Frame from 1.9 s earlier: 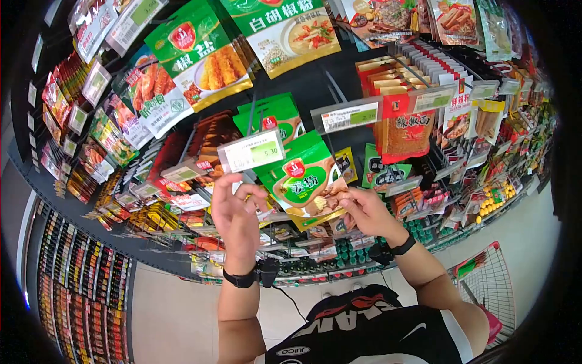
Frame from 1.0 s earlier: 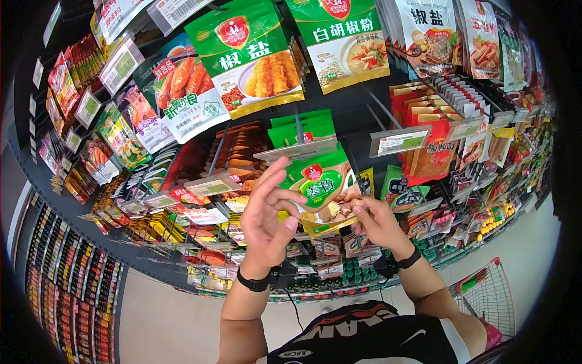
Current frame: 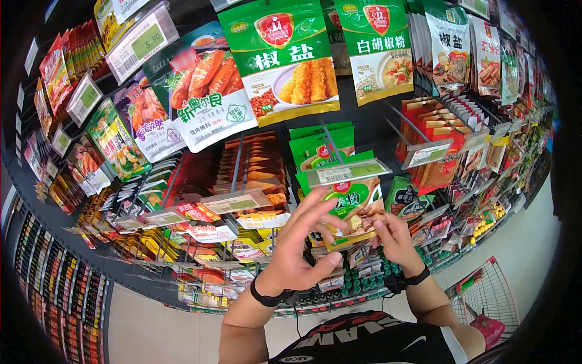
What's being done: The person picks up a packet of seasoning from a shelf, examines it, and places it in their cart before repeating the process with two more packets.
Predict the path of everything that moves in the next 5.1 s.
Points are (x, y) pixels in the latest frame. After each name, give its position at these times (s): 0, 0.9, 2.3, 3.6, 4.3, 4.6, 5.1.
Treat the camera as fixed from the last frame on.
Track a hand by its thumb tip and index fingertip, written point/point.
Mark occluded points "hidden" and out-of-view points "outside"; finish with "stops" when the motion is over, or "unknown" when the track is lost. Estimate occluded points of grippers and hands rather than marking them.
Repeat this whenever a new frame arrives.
green ginger powder packet: (349, 204) (330, 174) (331, 168) stops
brown and white seasoning packet: hidden hidden hidden (499, 278) (481, 280) (481, 282) hidden
left hand: (338, 254)/(331, 197) (323, 315)/(334, 303) (421, 332)/(422, 333) (498, 290)/(497, 288) (481, 288)/(478, 283) (482, 291)/(479, 293) unknown
right hand: (376, 221)/(366, 222) (343, 213)/(348, 187) (441, 319)/(443, 318) unknown

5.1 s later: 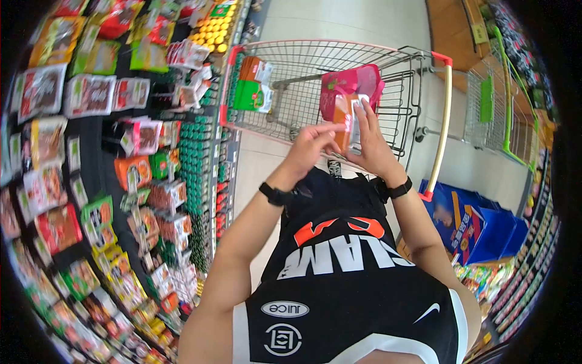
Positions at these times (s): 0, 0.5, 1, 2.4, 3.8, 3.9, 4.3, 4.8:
brown and white seasoning packet: (348, 123) (304, 188) (200, 248) (173, 330) (168, 336) (163, 333) (134, 310) (114, 306)
left hand: (334, 135)/(346, 129) (304, 218)/(308, 197) (212, 287)/(209, 279) (182, 331)/(181, 325) (176, 340)/(173, 337) (173, 339)/(168, 336) (146, 330)/(139, 329) (118, 331)/(110, 329)
right hand: (348, 149)/(357, 106) (319, 186)/(309, 176) (221, 257)/(217, 248) (171, 324)/(173, 323) (173, 333)/(174, 331) (168, 332)/(168, 330) (141, 311)/(140, 308) (122, 308)/(122, 304)

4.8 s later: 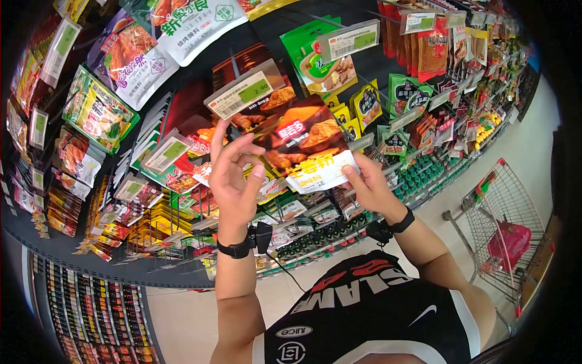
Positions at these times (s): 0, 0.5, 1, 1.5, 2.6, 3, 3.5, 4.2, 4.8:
brown and white seasoning packet: (306, 146) (277, 126) (272, 118) stops
clear price tag holder marked 2.90: (244, 91) (232, 78) (234, 84) (249, 90) (249, 90) (249, 90) hidden hidden hidden
left hand: (260, 163)/(248, 133) (219, 183)/(195, 108) (236, 182)/(210, 107) (314, 208)/(289, 149) (394, 296)/(394, 292) (449, 241)/(443, 246) (509, 187)/(508, 187) (504, 173)/(504, 173) (501, 174)/(501, 175)
right hand: (343, 166)/(339, 167) (319, 148)/(312, 146) (311, 138)/(310, 140) (313, 156)/(316, 127) (398, 278)/(399, 276) (460, 222)/(463, 210) (499, 187)/(500, 187) (490, 184)/(489, 181) (485, 196)/(484, 189)

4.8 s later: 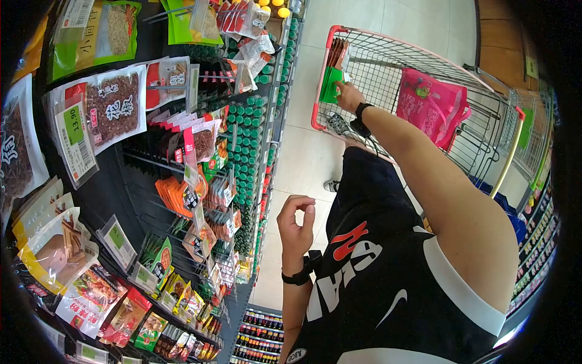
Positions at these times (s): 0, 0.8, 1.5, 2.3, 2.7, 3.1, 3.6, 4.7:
green ginger powder packet: (334, 86) (335, 85) (339, 87) (363, 84) (361, 92) (350, 118) (271, 307) (261, 313)
left hand: (311, 205)/(311, 201) (317, 204)/(316, 201) (315, 206)/(316, 203) (320, 206)/(319, 203) (323, 228)/(323, 224) (313, 276)/(312, 274) (292, 310)/(283, 307) (277, 318)/(277, 315)
right hand: (342, 97)/(336, 82) (340, 100)/(330, 84) (341, 98)/(334, 83) (348, 102)/(357, 95) (356, 95)/(360, 97) (349, 138)/(352, 134) (271, 313)/(264, 314) (272, 318)/(274, 314)

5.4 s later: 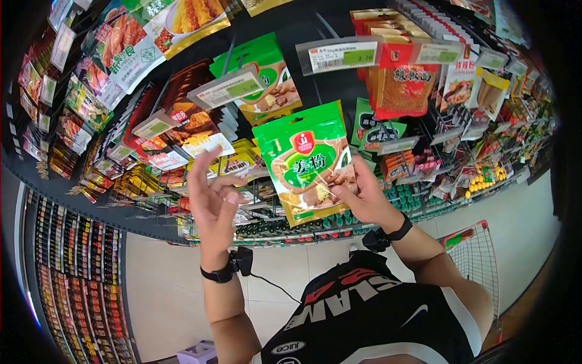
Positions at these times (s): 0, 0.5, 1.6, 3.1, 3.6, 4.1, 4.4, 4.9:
green ginger powder packet: (307, 164) (292, 144) (273, 129) (265, 120) (264, 117) (259, 96) (258, 93) (261, 98)
clear price tag holder marked 5.30: (226, 89) (231, 92) (213, 71) (221, 80) (228, 85) (213, 97) stops
left hand: (233, 188)/(213, 158) (210, 145)/(194, 115) (208, 159)/(193, 110) (209, 179)/(216, 140) (222, 190)/(226, 156) (249, 200)/(243, 173) (260, 238)/(263, 225) (174, 239)/(228, 246)
right hand: (333, 188)/(333, 161) (318, 163)/(318, 149) (288, 152)/(291, 128) (281, 140)/(298, 104) (281, 144)/(283, 120) (263, 132)/(268, 101) (259, 136)/(263, 97) (309, 193)/(309, 185)

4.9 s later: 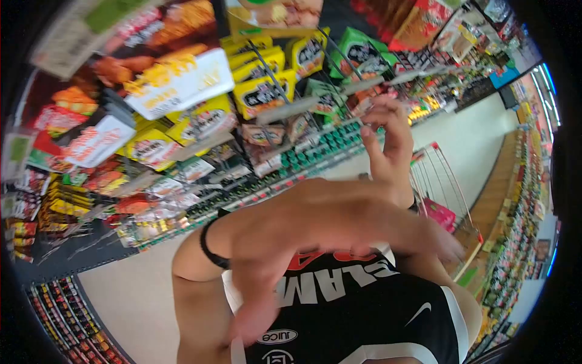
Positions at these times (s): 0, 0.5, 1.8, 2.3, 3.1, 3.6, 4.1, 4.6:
brown and white seasoning packet: hidden (420, 158) (420, 158) (421, 160) (417, 162) (453, 209) (464, 225) (460, 202)
left hand: (298, 316)/(396, 239) (470, 324)/(481, 305) (515, 215)/(508, 225) (431, 169)/(426, 161) (430, 171)/(425, 168) (461, 202)/(461, 205) (477, 225)/(477, 225) (468, 218)/(466, 211)
right hand: (361, 129)/(363, 118) (410, 194)/(411, 192) (465, 229)/(466, 228) (469, 197)/(469, 195) (468, 193)/(467, 192) (465, 214)/(474, 206) (469, 236)/(475, 226) (474, 220)/(475, 209)

